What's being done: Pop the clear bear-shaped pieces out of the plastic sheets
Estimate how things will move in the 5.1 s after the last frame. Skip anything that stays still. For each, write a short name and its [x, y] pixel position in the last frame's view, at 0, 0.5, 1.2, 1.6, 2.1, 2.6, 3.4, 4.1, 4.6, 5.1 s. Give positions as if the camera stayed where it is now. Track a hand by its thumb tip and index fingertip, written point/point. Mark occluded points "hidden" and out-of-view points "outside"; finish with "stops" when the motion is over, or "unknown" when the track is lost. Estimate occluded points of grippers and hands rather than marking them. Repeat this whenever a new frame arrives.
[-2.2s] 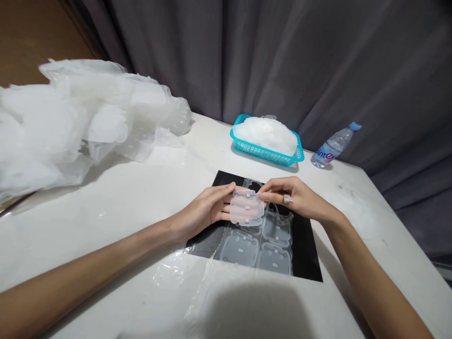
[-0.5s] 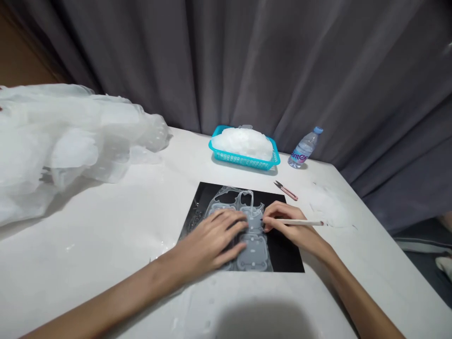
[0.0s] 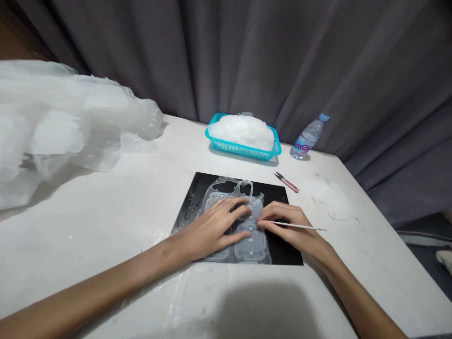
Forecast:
clear plastic sheet of molded bears: [237, 230] [236, 228] [236, 228] [236, 228] [236, 228] [236, 228] [235, 229] [238, 219] [236, 231] [236, 231]
white flat craft knife: [291, 225] [291, 230] [286, 230] [289, 234] [287, 235] [283, 249] [302, 216] [259, 197] [277, 202] [275, 206]
clear bear-shaped piece: [251, 213] [251, 213] [251, 213] [251, 213] [251, 213] [251, 210] [240, 212] [248, 215] [239, 210] [241, 209]
left hand: [252, 234]/[254, 214] [252, 238]/[255, 212] [251, 239]/[254, 212] [252, 239]/[255, 213] [252, 237]/[255, 211] [253, 236]/[250, 194] [246, 210]/[243, 208] [245, 221]/[252, 224] [242, 198]/[243, 209] [239, 196]/[248, 203]
right hand: [261, 222]/[260, 226] [262, 227]/[261, 230] [259, 227]/[256, 230] [262, 228]/[257, 230] [262, 229]/[258, 230] [255, 226]/[249, 218] [269, 209]/[255, 210] [253, 190]/[255, 199] [264, 193]/[256, 195] [253, 200]/[250, 200]

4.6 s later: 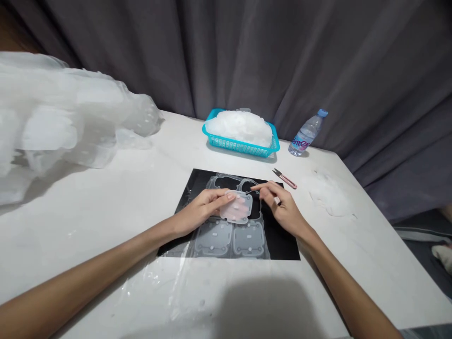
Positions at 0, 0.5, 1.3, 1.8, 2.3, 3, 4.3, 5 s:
white flat craft knife: [274, 199] [272, 202] [267, 204] [267, 205] [282, 98] [253, 229] [255, 235] [247, 243]
clear bear-shaped piece: [236, 207] [238, 206] [239, 204] [240, 206] [249, 120] hidden hidden hidden
left hand: [239, 195]/[240, 206] [235, 193]/[245, 200] [226, 177]/[249, 200] [219, 173]/[249, 203] [218, 215]/[223, 195] [218, 237]/[224, 213] [219, 239]/[227, 212] [217, 240]/[220, 233]
right hand: [261, 190]/[253, 192] [250, 197]/[247, 197] [251, 193]/[248, 194] [251, 194]/[247, 194] [276, 91]/[267, 110] [225, 225]/[225, 225] [227, 226]/[225, 228] [220, 225]/[211, 219]

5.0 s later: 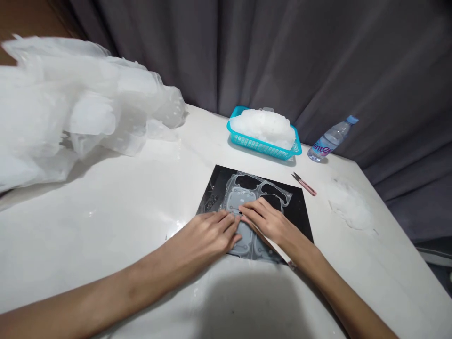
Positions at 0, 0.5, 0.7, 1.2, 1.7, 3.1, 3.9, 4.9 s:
clear plastic sheet of molded bears: [254, 221] [253, 231] [250, 233] [252, 230] stops
white flat craft knife: [270, 242] [303, 205] [300, 211] [257, 196] [282, 178] [295, 192] [296, 201] [283, 191]
clear bear-shaped piece: [241, 201] [252, 187] [236, 211] [237, 215] [233, 207] [246, 198] stops
left hand: [240, 235]/[241, 229] [236, 186]/[238, 208] [244, 200]/[243, 201] [241, 206]/[237, 214] [239, 188]/[232, 199] [235, 188]/[240, 192] [224, 196]/[246, 195] [244, 206]/[243, 195]
right hand: [243, 221]/[234, 214] [265, 191]/[256, 191] [274, 192]/[245, 209] [242, 189]/[244, 197] [264, 166]/[257, 174] [257, 200]/[255, 196] [261, 199]/[265, 198] [260, 184]/[262, 187]

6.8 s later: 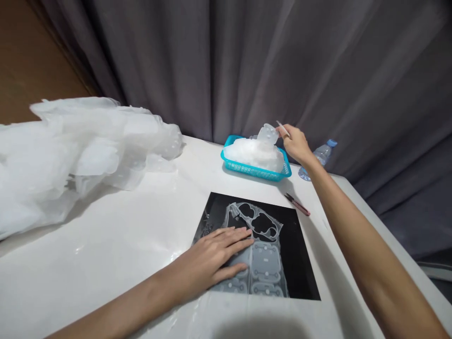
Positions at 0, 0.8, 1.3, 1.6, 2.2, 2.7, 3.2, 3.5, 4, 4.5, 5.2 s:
clear plastic sheet of molded bears: [251, 254] [249, 249] [250, 244] [250, 242] [250, 242] [250, 242] [250, 242] [250, 242] [251, 242] [249, 251] [252, 251]
white flat craft knife: [284, 130] [303, 256] [306, 257] [305, 260] [300, 271] [300, 271] [300, 274] [294, 279] [321, 220] [300, 238] [287, 224]
clear bear-shaped piece: [266, 261] [266, 261] [266, 261] [266, 261] [266, 261] [266, 261] [266, 261] [266, 232] [282, 205] [252, 250] [260, 247]
left hand: [247, 269]/[257, 242] [257, 262]/[263, 236] [270, 259]/[267, 231] [260, 265]/[263, 256] [260, 266]/[265, 257] [259, 266]/[266, 256] [259, 267]/[264, 256] [255, 267]/[260, 254] [260, 261]/[260, 247] [261, 239]/[258, 237] [259, 238]/[256, 234]
right hand: [280, 129]/[276, 133] [275, 248]/[272, 247] [276, 251]/[274, 253] [274, 253]/[271, 254] [275, 253]/[269, 254] [274, 256]/[270, 255] [274, 256]/[270, 255] [270, 257]/[260, 244] [295, 201]/[287, 203] [283, 216]/[269, 222] [280, 210]/[278, 211]

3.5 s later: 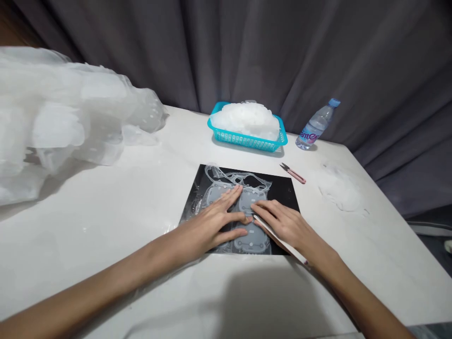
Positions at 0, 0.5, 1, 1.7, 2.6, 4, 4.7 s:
clear plastic sheet of molded bears: [237, 212] [237, 211] [234, 219] [237, 219] [234, 226] [234, 226] [232, 220]
white flat craft knife: [281, 241] [311, 186] [287, 204] [275, 193] [281, 233] [278, 106] [258, 218]
clear bear-shaped piece: [253, 201] [268, 172] [236, 217] [242, 213] [246, 221] [260, 108] hidden
left hand: [243, 234]/[248, 222] [247, 227]/[248, 216] [247, 207]/[245, 206] [244, 206]/[242, 202] [244, 209]/[240, 209] [224, 239]/[206, 244] [219, 227]/[225, 204]
right hand: [258, 224]/[248, 213] [284, 168]/[276, 171] [270, 183]/[256, 191] [269, 178]/[267, 180] [257, 207]/[257, 210] [279, 93]/[273, 104] [229, 215]/[229, 214]

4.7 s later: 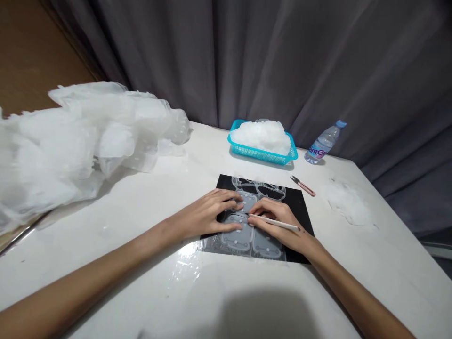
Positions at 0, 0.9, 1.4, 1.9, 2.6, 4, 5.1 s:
white flat craft knife: [275, 222] [278, 223] [277, 230] [273, 236] [269, 241] [262, 220] [282, 232]
clear bear-shaped piece: [244, 204] [244, 204] [244, 204] [244, 204] [242, 201] [236, 218] [247, 214]
left hand: [240, 228]/[244, 209] [243, 217]/[244, 209] [243, 217]/[245, 210] [244, 215]/[245, 203] [247, 207]/[242, 216] [244, 209]/[243, 200] [246, 206]/[239, 207]
right hand: [250, 218]/[249, 218] [252, 221]/[250, 223] [255, 223]/[249, 226] [250, 224]/[244, 216] [250, 216]/[244, 211] [251, 200]/[245, 204] [257, 214]/[258, 215]

